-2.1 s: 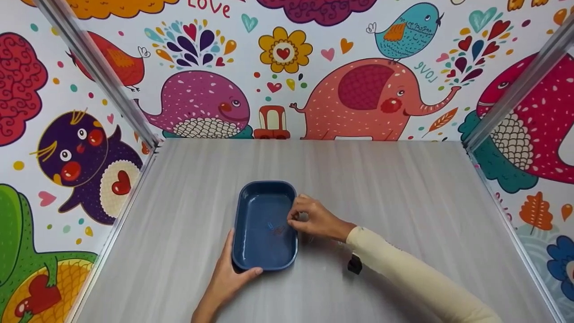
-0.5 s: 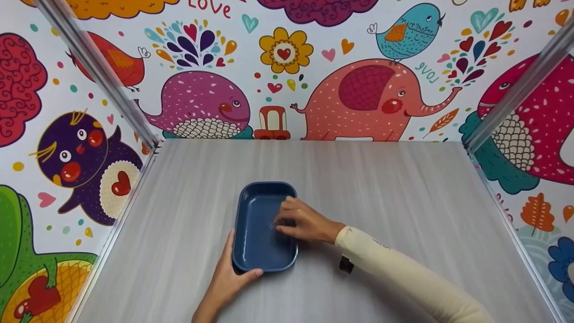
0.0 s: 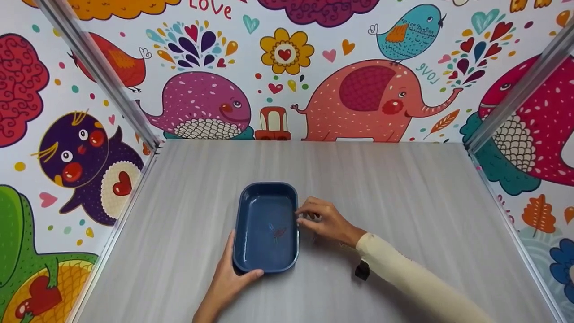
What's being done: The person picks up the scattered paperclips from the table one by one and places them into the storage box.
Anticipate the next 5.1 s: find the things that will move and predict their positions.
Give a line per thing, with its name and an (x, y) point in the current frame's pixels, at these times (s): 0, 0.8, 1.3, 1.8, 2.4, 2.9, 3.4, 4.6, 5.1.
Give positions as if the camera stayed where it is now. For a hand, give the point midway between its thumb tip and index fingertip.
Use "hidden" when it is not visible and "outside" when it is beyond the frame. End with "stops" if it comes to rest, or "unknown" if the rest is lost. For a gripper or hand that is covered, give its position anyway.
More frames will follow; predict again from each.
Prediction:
right hand: (297, 222) (322, 226) (335, 224) (344, 234) (348, 256) (348, 259) (347, 258) (353, 262) (356, 256)

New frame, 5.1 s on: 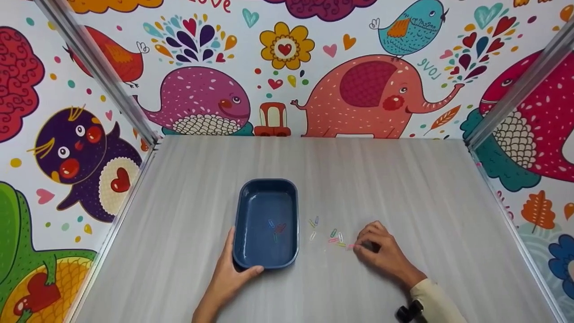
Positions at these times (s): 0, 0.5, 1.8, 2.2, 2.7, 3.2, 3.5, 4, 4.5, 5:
pink paperclip: (352, 247) (357, 230) (343, 221) (334, 224) (320, 227) (310, 228) (303, 229) (294, 230) (288, 230) (282, 228)
right hand: (356, 252) (361, 236) (345, 228) (336, 230) (322, 234) (313, 234) (307, 235) (298, 236) (292, 236) (287, 233)

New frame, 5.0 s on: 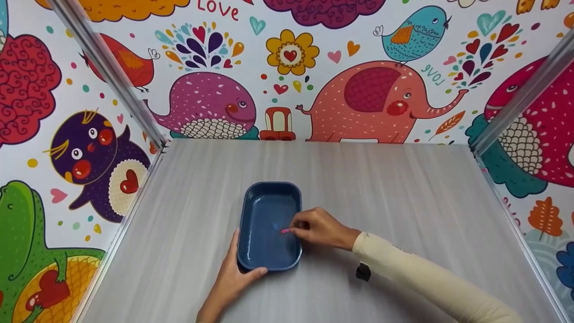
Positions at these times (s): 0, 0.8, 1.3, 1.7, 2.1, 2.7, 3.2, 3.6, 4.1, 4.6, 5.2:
pink paperclip: (285, 231) (274, 235) (276, 241) stops
right hand: (290, 236) (279, 237) (280, 236) (288, 234) (298, 232) (314, 229) (323, 232) (327, 232) (331, 231) (336, 233) (336, 237)

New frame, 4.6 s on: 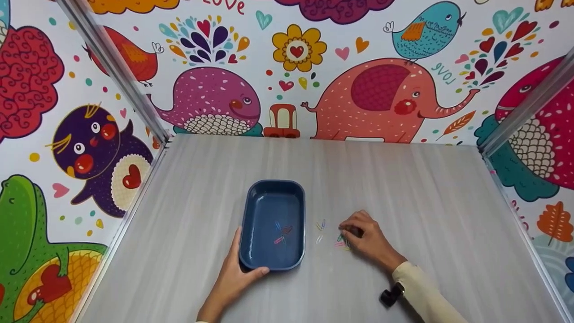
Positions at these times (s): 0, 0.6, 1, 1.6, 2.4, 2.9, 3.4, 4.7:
green paperclip: (340, 237) (340, 237) (337, 235) (336, 233) (338, 219) (327, 213) (316, 214) (288, 214)
right hand: (340, 234) (340, 237) (340, 237) (341, 237) (342, 224) (332, 219) (320, 218) (292, 217)

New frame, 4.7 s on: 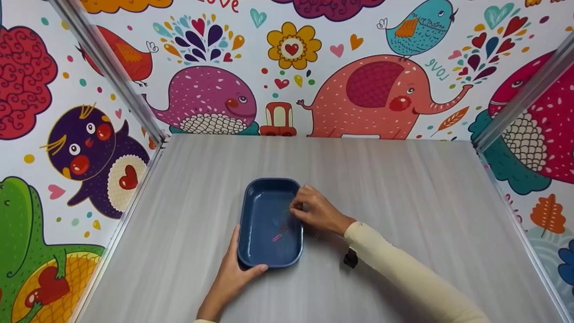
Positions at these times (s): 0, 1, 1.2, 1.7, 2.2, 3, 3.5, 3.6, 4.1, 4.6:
green paperclip: (286, 211) (275, 223) stops
yellow paperclip: (345, 245) (345, 245) (345, 245) (345, 245) (345, 245) (345, 246) (344, 246) (344, 247) (345, 238) (341, 232)
right hand: (290, 214) (337, 218) (346, 224) (351, 234) (349, 242) (347, 250) (348, 252) (348, 252) (349, 245) (344, 239)

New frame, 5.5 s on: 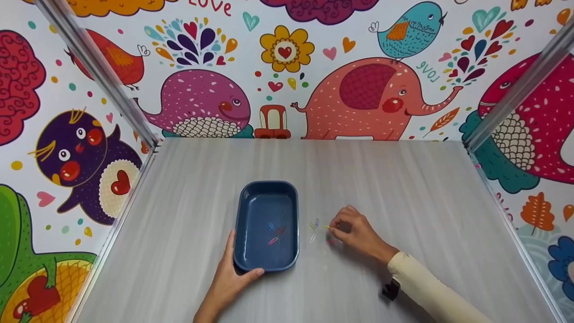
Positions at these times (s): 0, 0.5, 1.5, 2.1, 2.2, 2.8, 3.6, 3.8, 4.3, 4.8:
yellow paperclip: (326, 227) (318, 226) (303, 225) (296, 224) (294, 223) (284, 224) (272, 224) (270, 225) (262, 230) (265, 234)
right hand: (330, 234) (324, 233) (308, 230) (300, 229) (298, 229) (290, 228) (276, 228) (274, 229) (266, 232) (266, 225)

